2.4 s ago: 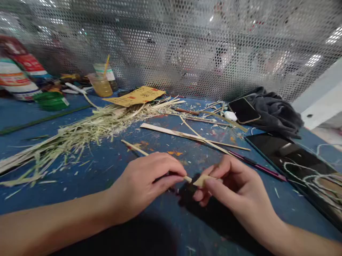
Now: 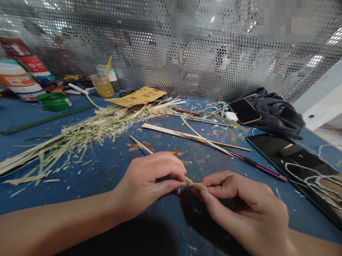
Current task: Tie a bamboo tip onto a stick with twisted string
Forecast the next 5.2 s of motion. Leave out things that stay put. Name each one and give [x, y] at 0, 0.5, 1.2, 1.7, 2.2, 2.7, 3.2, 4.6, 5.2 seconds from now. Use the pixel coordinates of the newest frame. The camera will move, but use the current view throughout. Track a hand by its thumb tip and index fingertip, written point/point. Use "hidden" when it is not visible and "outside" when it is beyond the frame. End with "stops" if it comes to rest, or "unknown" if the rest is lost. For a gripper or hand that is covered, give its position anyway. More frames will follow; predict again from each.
long bamboo stick: [162, 161] [161, 158] [154, 163] [156, 164] [149, 149] [146, 152] [147, 154] [146, 144] [158, 158]
pointed bamboo tip: [200, 187] [201, 180] [199, 186] [199, 190] [191, 165] [194, 166] [196, 169] [184, 150] [195, 196]
left hand: [189, 181]/[185, 185] [176, 166]/[182, 166] [175, 176]/[178, 182] [176, 178]/[176, 185] [170, 159]/[174, 161] [171, 164]/[177, 167] [170, 167]/[177, 170] [166, 145]/[167, 145] [178, 179]/[183, 179]
right hand: [203, 190]/[206, 202] [204, 185]/[205, 194] [205, 195]/[205, 202] [206, 200]/[208, 208] [195, 183]/[199, 169] [199, 171]/[195, 170] [202, 173]/[197, 173] [216, 142]/[213, 150] [212, 149]/[210, 154]

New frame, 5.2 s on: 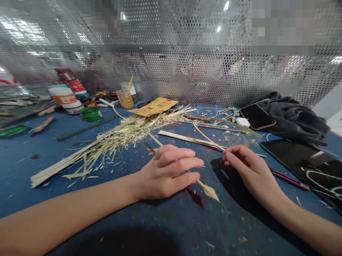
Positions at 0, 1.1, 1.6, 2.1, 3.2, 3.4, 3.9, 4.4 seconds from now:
long bamboo stick: [176, 159] [171, 156] [174, 150] [174, 150] [160, 142] stops
pointed bamboo tip: [211, 193] [201, 181] [207, 176] [206, 176] [207, 180] stops
long twisted string: outside outside outside outside [212, 212] [210, 210] [220, 216] [230, 219]
pink craft knife: [286, 178] [286, 178] [286, 178] [286, 178] [253, 163] [248, 161] [266, 173] [254, 201]
thin curved bamboo strip: [209, 139] [209, 139] [209, 139] [209, 139] [213, 153] [219, 161] [229, 165] [229, 165]
left hand: [195, 178]/[200, 178] [191, 167]/[192, 169] [192, 168]/[196, 164] [193, 168]/[197, 164] [191, 148]/[201, 141] [192, 159]/[203, 136] [203, 177]/[220, 127] [185, 135]/[233, 136]
right hand: [225, 153]/[223, 157] [222, 154]/[221, 155] outside outside [242, 160]/[242, 162] [252, 163]/[255, 161] [285, 186]/[273, 190] [259, 207]/[247, 217]

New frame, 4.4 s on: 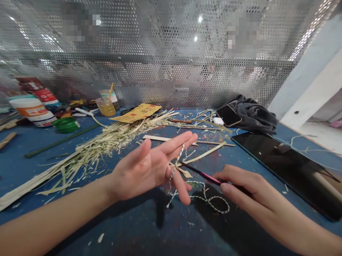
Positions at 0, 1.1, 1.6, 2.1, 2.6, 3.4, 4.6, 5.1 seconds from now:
long bamboo stick: [179, 169] [179, 169] [179, 169] [179, 169] [179, 169] [161, 157] hidden hidden
long twisted string: [191, 192] [144, 200] [150, 196] [149, 200] [148, 203] [120, 164] stops
short piece of twisted string: hidden [170, 158] [185, 180] [182, 174] [181, 173] hidden hidden outside
pink craft knife: [211, 179] [270, 133] [228, 151] stops
left hand: [155, 136]/[197, 134] [156, 151]/[153, 173] [193, 144]/[190, 179] [187, 148]/[197, 165] [180, 136]/[205, 166] [173, 166]/[174, 164] unknown
right hand: [219, 184]/[213, 195] [263, 143]/[271, 158] [196, 181]/[173, 178] [201, 166]/[195, 170] [196, 171]/[193, 179] [219, 155]/[231, 164] unknown

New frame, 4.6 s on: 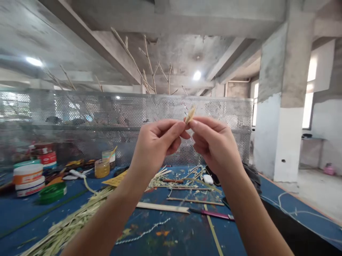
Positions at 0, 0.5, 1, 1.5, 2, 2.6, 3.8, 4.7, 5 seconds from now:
long bamboo stick: [184, 125] [166, 144] [149, 196] outside outside outside outside [152, 232] [149, 253]
pointed bamboo tip: [190, 114] [181, 132] [179, 195] [177, 254] [179, 246] [181, 250] hidden hidden hidden
short piece of twisted string: [185, 112] [174, 142] [173, 193] outside [174, 248] [173, 253] outside [177, 225] [185, 243]
left hand: [188, 123]/[190, 137] [173, 141]/[178, 137] [174, 191]/[174, 202] outside outside outside outside [177, 227]/[178, 227] [182, 248]/[180, 248]
right hand: [191, 122]/[187, 125] [175, 142]/[170, 143] [179, 188]/[190, 201] [166, 245]/[169, 250] outside outside [190, 255]/[196, 255] [178, 231]/[177, 233] [184, 239]/[188, 236]

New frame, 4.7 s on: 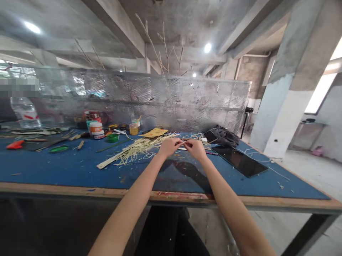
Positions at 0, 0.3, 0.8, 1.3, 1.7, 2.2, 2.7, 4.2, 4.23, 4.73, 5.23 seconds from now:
left hand: [183, 143]/[183, 145] [185, 147]/[184, 150] [181, 145]/[182, 146] [184, 150]/[182, 149] [179, 138]/[178, 139] [181, 151]/[180, 151] [177, 146]/[177, 147] [180, 150]/[181, 151] [180, 150]/[181, 152] [180, 152]/[181, 152] [181, 147]/[183, 148]

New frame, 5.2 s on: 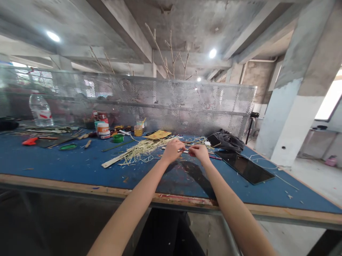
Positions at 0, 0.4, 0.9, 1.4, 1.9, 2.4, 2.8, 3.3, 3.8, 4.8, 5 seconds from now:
long bamboo stick: [175, 147] [174, 145] [167, 137] [168, 137] [167, 137] [168, 137] [168, 138] [164, 131] [145, 182] [146, 178] [150, 176]
pointed bamboo tip: hidden hidden hidden hidden hidden hidden hidden hidden [203, 188] [207, 196] [206, 198]
short piece of twisted string: [186, 149] [187, 145] [185, 147] [185, 148] [185, 146] [185, 147] [185, 145] [185, 143] [198, 188] [203, 195] [202, 197]
left hand: [184, 150]/[186, 151] [184, 141]/[186, 147] [186, 145]/[184, 148] [187, 148]/[183, 147] [186, 146]/[183, 145] [187, 147]/[184, 146] [188, 146]/[184, 148] [189, 140]/[184, 141] [196, 188]/[192, 186] [199, 194]/[198, 187] [197, 194]/[197, 192]
right hand: [189, 145]/[189, 146] [190, 144]/[186, 146] [185, 149]/[183, 151] [184, 149]/[185, 151] [184, 146]/[186, 148] [184, 147]/[186, 150] [186, 146]/[187, 148] [188, 143]/[186, 144] [204, 192]/[202, 191] [207, 201]/[206, 200] [205, 202]/[204, 200]

